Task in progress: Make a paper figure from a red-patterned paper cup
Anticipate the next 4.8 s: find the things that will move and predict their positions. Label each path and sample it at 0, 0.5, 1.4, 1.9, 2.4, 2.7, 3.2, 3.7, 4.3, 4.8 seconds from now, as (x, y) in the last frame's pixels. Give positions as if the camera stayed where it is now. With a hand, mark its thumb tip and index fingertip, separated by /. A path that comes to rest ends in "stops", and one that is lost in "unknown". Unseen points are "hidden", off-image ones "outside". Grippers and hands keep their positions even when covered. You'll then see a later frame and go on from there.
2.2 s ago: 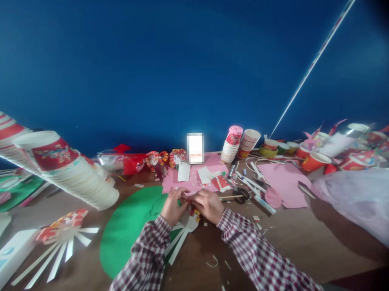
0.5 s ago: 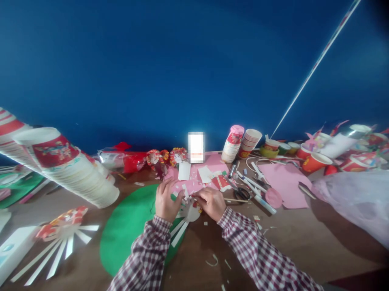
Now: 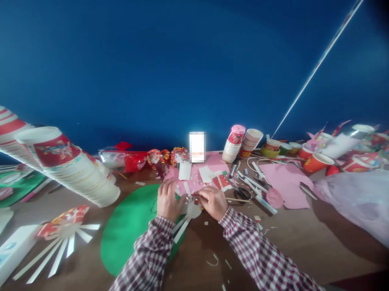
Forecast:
left hand: (186, 192)/(180, 181) (189, 197)/(189, 188) (194, 197)/(196, 189) (194, 198)/(197, 199) (195, 194)/(196, 203) (195, 193)/(196, 203) (194, 195)/(195, 202) (196, 197)/(196, 198) (196, 198)/(197, 199) (194, 194)/(195, 203)

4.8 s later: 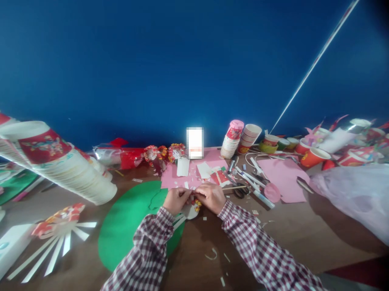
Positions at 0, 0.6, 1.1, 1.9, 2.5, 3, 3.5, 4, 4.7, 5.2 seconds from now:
left hand: (192, 190)/(193, 199) (194, 193)/(195, 193) (195, 193)/(192, 186) (195, 195)/(190, 186) (192, 194)/(193, 186) (189, 196)/(194, 186) (188, 197)/(194, 181) (190, 197)/(192, 180) (190, 197)/(193, 182) (193, 197)/(191, 185)

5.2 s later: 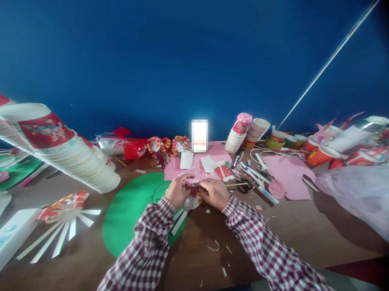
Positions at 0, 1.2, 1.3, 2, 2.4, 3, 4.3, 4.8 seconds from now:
left hand: (197, 190)/(195, 178) (195, 190)/(192, 177) (195, 190)/(194, 179) (192, 188)/(196, 184) (193, 186)/(195, 185) (192, 187)/(192, 188) (191, 186)/(192, 185) (189, 185)/(192, 185)

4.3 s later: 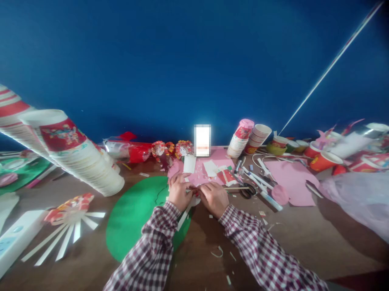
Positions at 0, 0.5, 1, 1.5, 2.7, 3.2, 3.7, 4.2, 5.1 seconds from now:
white paper figure with red headdress: hidden hidden hidden hidden hidden (150, 142) (137, 145) (130, 158) (130, 158)
right hand: (200, 190)/(200, 191) (200, 190)/(199, 190) (200, 190)/(200, 191) (198, 177)/(195, 172) (163, 150)/(165, 148) (173, 140)/(175, 139) (169, 143)/(169, 143) (171, 149)/(170, 150) (170, 147)/(171, 145)

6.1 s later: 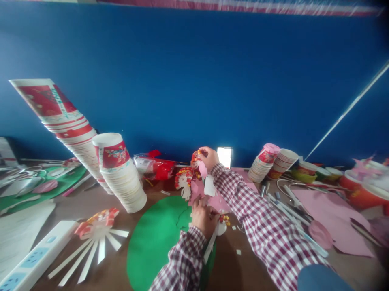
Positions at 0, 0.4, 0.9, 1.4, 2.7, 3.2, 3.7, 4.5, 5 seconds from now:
pink paper figure with red headdress: (200, 162) (192, 163) (184, 169) (181, 177) (174, 158) (174, 158) (172, 158) (170, 164) (170, 164)
left hand: (217, 215)/(218, 214) (218, 215)/(218, 214) (216, 215)/(216, 204) (215, 211)/(215, 201) (217, 215)/(217, 216) (218, 215)/(218, 215) (211, 217)/(211, 201) (217, 216)/(218, 217) (218, 215)/(218, 215)
right hand: (200, 154)/(199, 150) (195, 153)/(196, 149) (188, 156)/(189, 153) (184, 167)/(188, 158) (182, 155)/(180, 142) (193, 164)/(191, 161) (177, 156)/(175, 152) (181, 155)/(176, 152) (190, 171)/(189, 169)

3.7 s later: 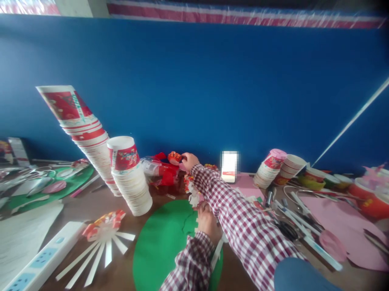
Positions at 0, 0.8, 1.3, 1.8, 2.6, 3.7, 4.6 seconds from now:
left hand: (217, 223)/(217, 206) (224, 221)/(224, 222) (224, 221)/(224, 221) (221, 222)/(223, 217) (223, 222)/(223, 221) stops
right hand: (183, 160)/(181, 156) (187, 158)/(183, 155) (195, 175)/(195, 173) (188, 176)/(190, 175) (193, 175)/(193, 174) (202, 152)/(200, 150) (203, 151)/(202, 149)

